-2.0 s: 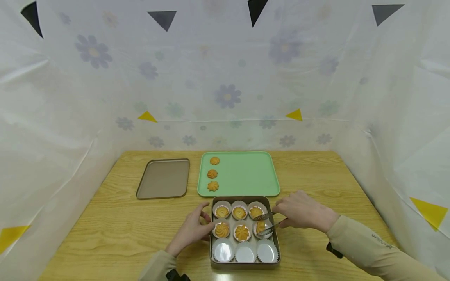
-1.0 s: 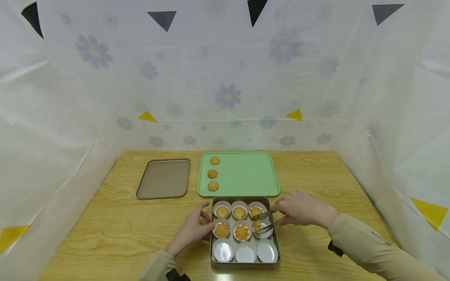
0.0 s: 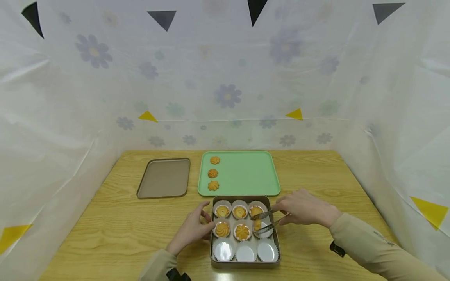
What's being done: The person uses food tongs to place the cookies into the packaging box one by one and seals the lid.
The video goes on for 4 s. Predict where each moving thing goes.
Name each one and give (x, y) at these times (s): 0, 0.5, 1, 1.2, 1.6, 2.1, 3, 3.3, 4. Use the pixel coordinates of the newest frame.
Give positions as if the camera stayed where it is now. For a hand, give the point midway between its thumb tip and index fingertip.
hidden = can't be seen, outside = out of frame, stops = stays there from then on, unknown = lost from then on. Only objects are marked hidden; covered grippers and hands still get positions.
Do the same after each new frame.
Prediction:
metal food tongs: (272, 218) (272, 217) (272, 217) (274, 216) (273, 214) (274, 214) (276, 217) (272, 196) (234, 178)
right hand: (282, 222) (281, 221) (282, 220) (285, 219) (285, 213) (286, 213) (287, 216) (277, 200) (237, 181)

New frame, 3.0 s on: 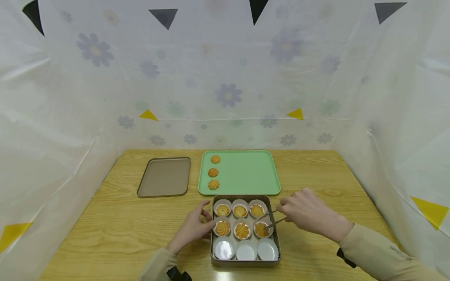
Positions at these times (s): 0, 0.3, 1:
metal food tongs: (276, 216) (273, 196) (235, 177)
right hand: (288, 216) (277, 200) (237, 180)

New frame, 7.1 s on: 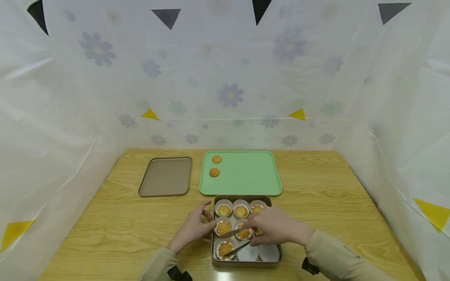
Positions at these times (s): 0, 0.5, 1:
metal food tongs: (241, 237) (251, 189) (235, 170)
right hand: (249, 239) (256, 196) (237, 173)

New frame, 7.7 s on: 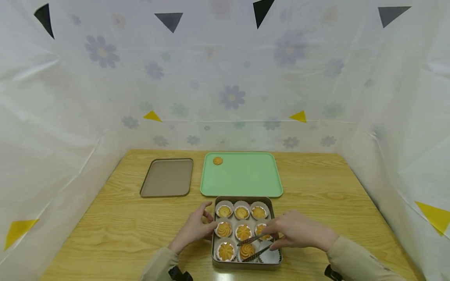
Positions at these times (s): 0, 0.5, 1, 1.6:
metal food tongs: (261, 243) (259, 243) (260, 244) (256, 193)
right hand: (270, 246) (270, 247) (269, 246) (261, 200)

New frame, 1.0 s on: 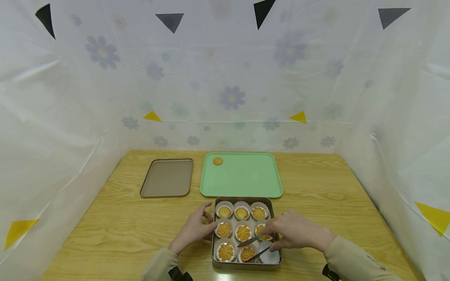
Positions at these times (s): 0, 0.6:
metal food tongs: (260, 244) (256, 194)
right hand: (269, 247) (261, 201)

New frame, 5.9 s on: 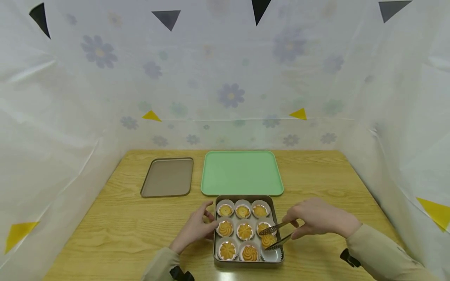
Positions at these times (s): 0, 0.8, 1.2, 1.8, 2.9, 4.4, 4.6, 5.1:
metal food tongs: (283, 233) (279, 234) (279, 235) (279, 233) (274, 237) (276, 243) (275, 248) (273, 248)
round swirl cookie: (269, 240) (269, 246) (269, 247) (266, 251) (268, 253) (272, 245) (268, 248) (267, 250)
right hand: (289, 235) (285, 238) (285, 236) (285, 235) (283, 216) (283, 241) (284, 242) (282, 237)

